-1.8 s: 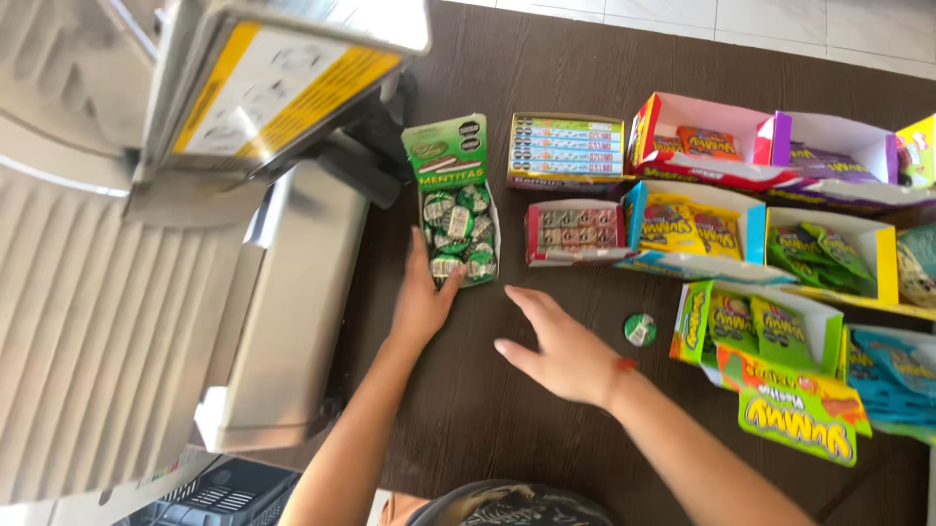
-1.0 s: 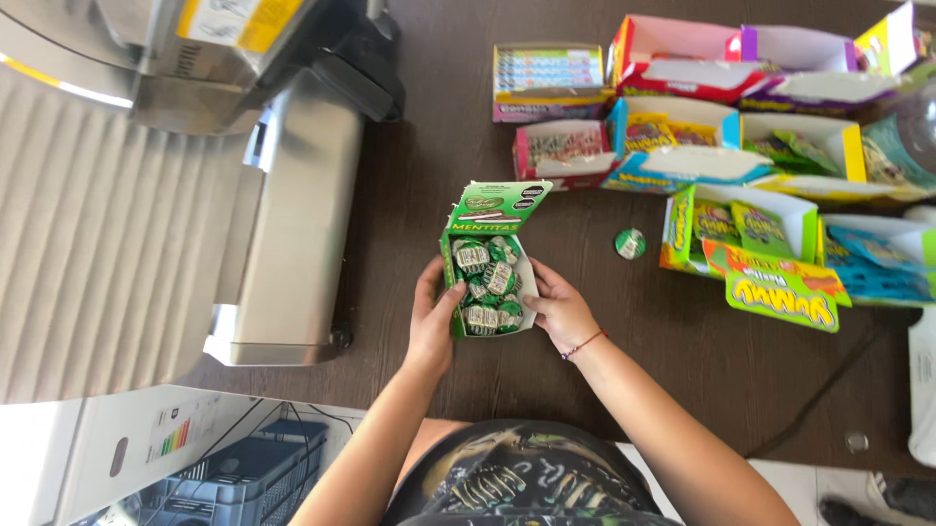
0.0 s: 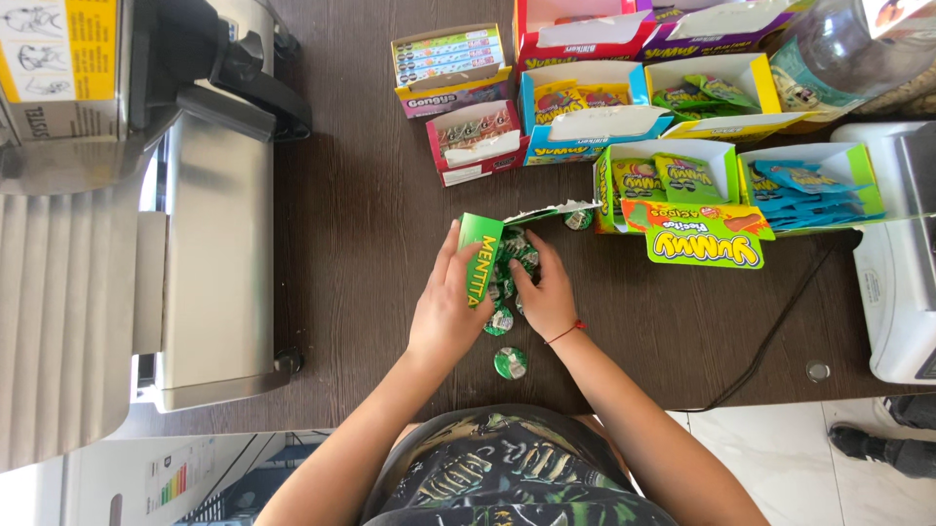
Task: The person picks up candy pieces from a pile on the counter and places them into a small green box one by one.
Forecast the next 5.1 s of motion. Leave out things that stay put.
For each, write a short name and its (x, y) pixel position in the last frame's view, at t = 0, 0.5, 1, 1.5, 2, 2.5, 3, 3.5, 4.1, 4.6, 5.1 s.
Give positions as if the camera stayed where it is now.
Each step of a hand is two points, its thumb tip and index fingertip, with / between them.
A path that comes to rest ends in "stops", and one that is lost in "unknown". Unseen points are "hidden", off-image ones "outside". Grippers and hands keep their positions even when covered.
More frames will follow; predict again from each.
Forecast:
green Mentitas cardboard box: (483, 260) (441, 262) (381, 284) (416, 270) (400, 300) (407, 297) (424, 314) (427, 317) (420, 321) stops
round green candy: hidden hidden hidden hidden hidden hidden (476, 288) (398, 331) (408, 303) (413, 300) (418, 298)
left hand: (479, 297)/(479, 246) (440, 303)/(434, 258) (370, 304)/(329, 266) (399, 316)/(365, 275) (354, 329)/(342, 301) (377, 276)/(362, 246) (376, 304)/(346, 266) (368, 296)/(366, 282) (366, 296)/(369, 289) (369, 295)/(371, 291) (373, 303)/(360, 276)
right hand: (513, 260)/(527, 230) (445, 330)/(446, 292) (441, 323)/(419, 299) (445, 343)/(420, 323) (502, 333)/(490, 307) (451, 320)/(437, 292) (494, 294)/(490, 271) (418, 316)/(403, 306) (418, 312)/(424, 317) (422, 300)/(419, 294) (477, 302)/(464, 273)

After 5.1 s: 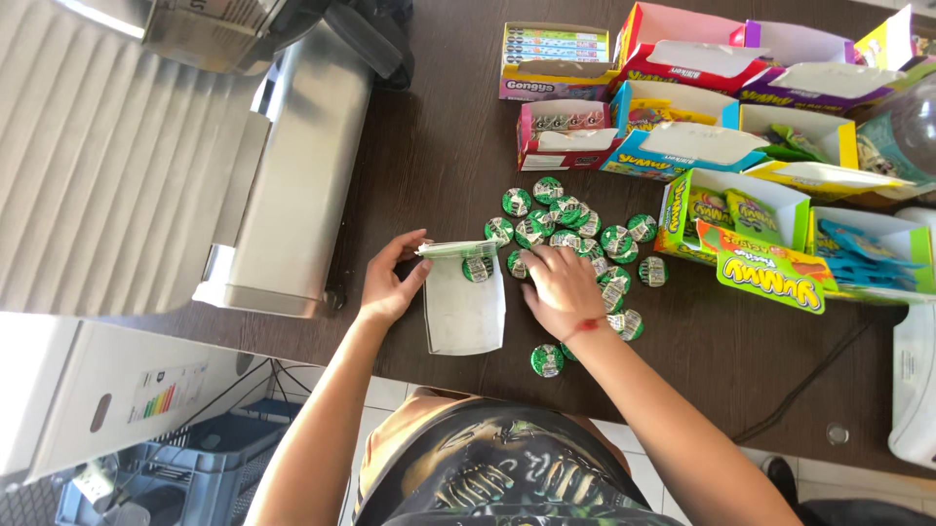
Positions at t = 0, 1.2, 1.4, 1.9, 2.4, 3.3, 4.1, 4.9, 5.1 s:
round green candy: hidden (462, 294) (460, 283) (452, 295) (450, 277) stops
round green candy: hidden hidden hidden hidden hidden hidden (536, 271) (481, 302) (480, 272)
left hand: (433, 261)/(427, 233) (442, 348)/(433, 289) (447, 352)/(433, 292) (447, 352)/(433, 292) (446, 351)/(434, 292) (444, 347)/(429, 283) (443, 341)/(430, 278) (444, 344)/(438, 287) (444, 344)/(436, 288)
right hand: (527, 288)/(523, 256) (476, 301)/(461, 271) (465, 290)/(473, 266) (471, 311)/(466, 299) (465, 291)/(458, 283) (546, 272)/(539, 242) (539, 289)/(539, 262) (486, 293)/(479, 294) (491, 272)/(481, 272)

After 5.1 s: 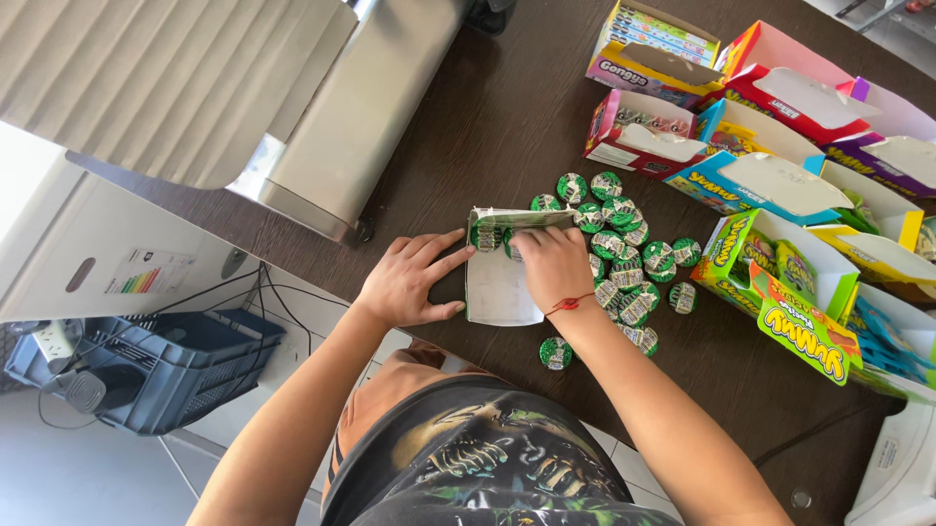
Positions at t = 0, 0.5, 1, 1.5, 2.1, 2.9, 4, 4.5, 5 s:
round green candy: (515, 245) (517, 273) (523, 267) stops
round green candy: hidden hidden hidden hidden (591, 266) (487, 273) stops
round green candy: hidden hidden hidden hidden hidden hidden hidden (558, 297) (518, 305)
left hand: (465, 305)/(475, 247) (465, 305)/(475, 247) (466, 305)/(475, 248) (455, 265)/(452, 218) (444, 254)/(437, 217) (469, 304)/(477, 254) (461, 291)/(464, 241) (460, 287)/(459, 240) (461, 315)/(480, 270)
right hand: (526, 248)/(517, 246) (515, 283)/(521, 282) (550, 268)/(547, 261) (571, 278)/(594, 259) (605, 282)/(608, 260) (492, 285)/(497, 270) (587, 300)/(588, 292) (551, 309)/(560, 279) (523, 290)/(525, 291)

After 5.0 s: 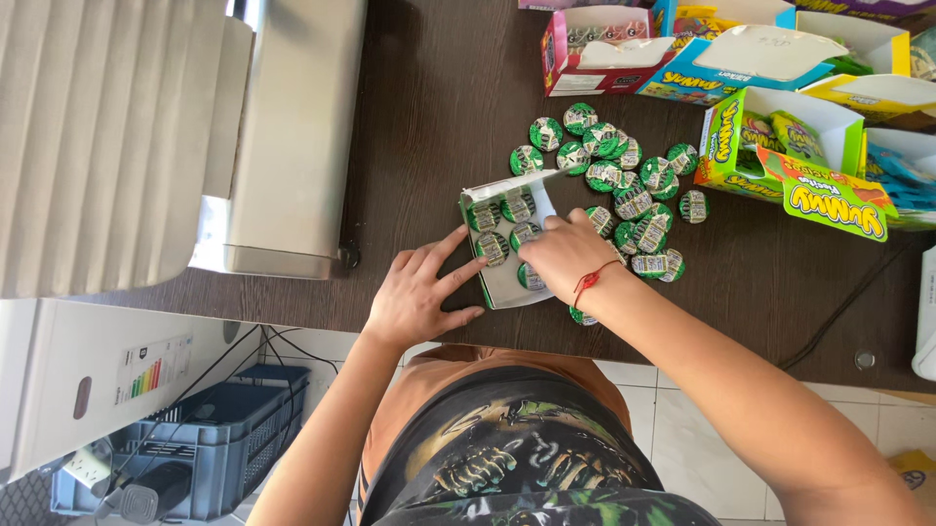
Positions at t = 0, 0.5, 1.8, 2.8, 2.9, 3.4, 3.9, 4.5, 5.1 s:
round green candy: (584, 311) (584, 311) (499, 284) (509, 279) stops
round green candy: hidden hidden hidden (596, 289) (587, 279) (517, 207) (525, 205) stops
round green candy: hidden hidden (608, 255) (608, 255) (608, 255) (608, 255) (608, 255) (605, 254) (582, 283)
right hand: (534, 258)/(536, 259) (536, 268)/(540, 256) (508, 279)/(502, 267) (592, 310)/(601, 269) (602, 291)/(592, 260) (523, 212)/(527, 201) (517, 254)/(520, 235) (606, 276)/(605, 243) (578, 295)/(594, 253)

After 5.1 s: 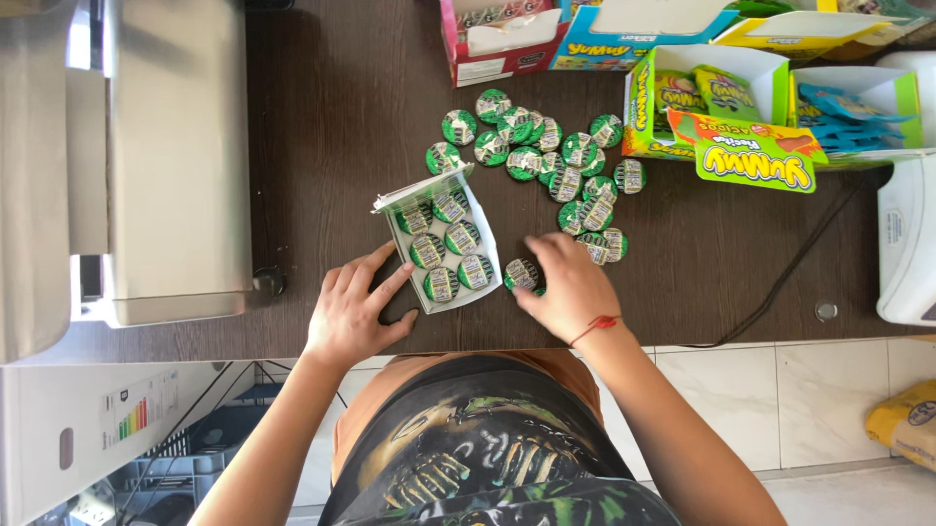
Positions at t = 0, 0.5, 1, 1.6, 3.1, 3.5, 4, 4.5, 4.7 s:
round green candy: (521, 275) (485, 239) (463, 234) stops
round green candy: hidden hidden hidden (549, 292) (484, 266) stops
right hand: (516, 288)/(528, 242) (476, 258)/(482, 222) (463, 258)/(463, 234) (547, 312)/(543, 264) (484, 265)/(484, 253) (480, 276)/(481, 269) (455, 302)/(464, 277) (567, 252)/(573, 227) (577, 251)/(591, 222)

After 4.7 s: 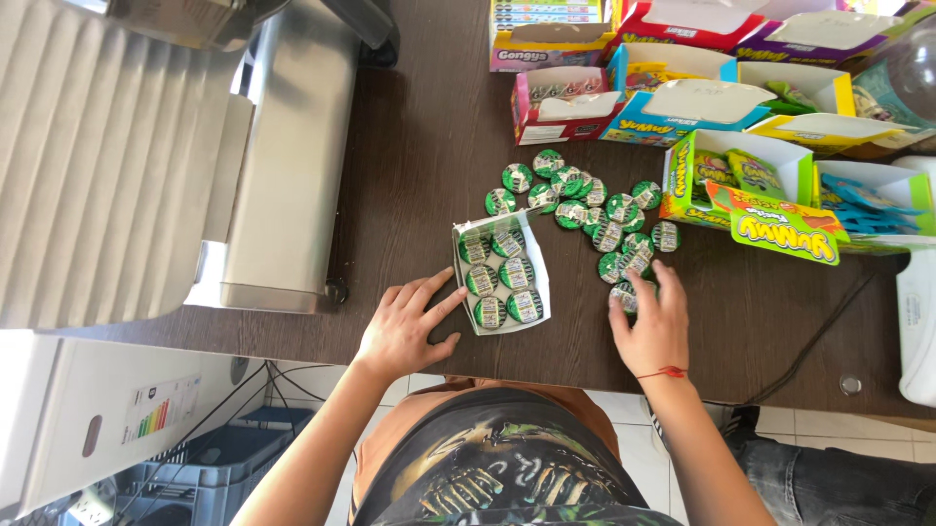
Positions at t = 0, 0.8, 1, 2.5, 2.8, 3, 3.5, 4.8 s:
round green candy: (624, 297) (633, 300) (631, 296) (479, 248) stops
round green candy: (607, 237) (607, 237) (607, 237) (607, 237) (607, 237) (606, 235) (602, 230) (484, 281)
right hand: (616, 299)/(631, 273) (619, 310)/(649, 287) (622, 313)/(637, 280) (483, 268)/(480, 261) (480, 266)/(480, 257) (570, 243)/(567, 238) (601, 244)/(614, 229) (487, 293)/(484, 271)

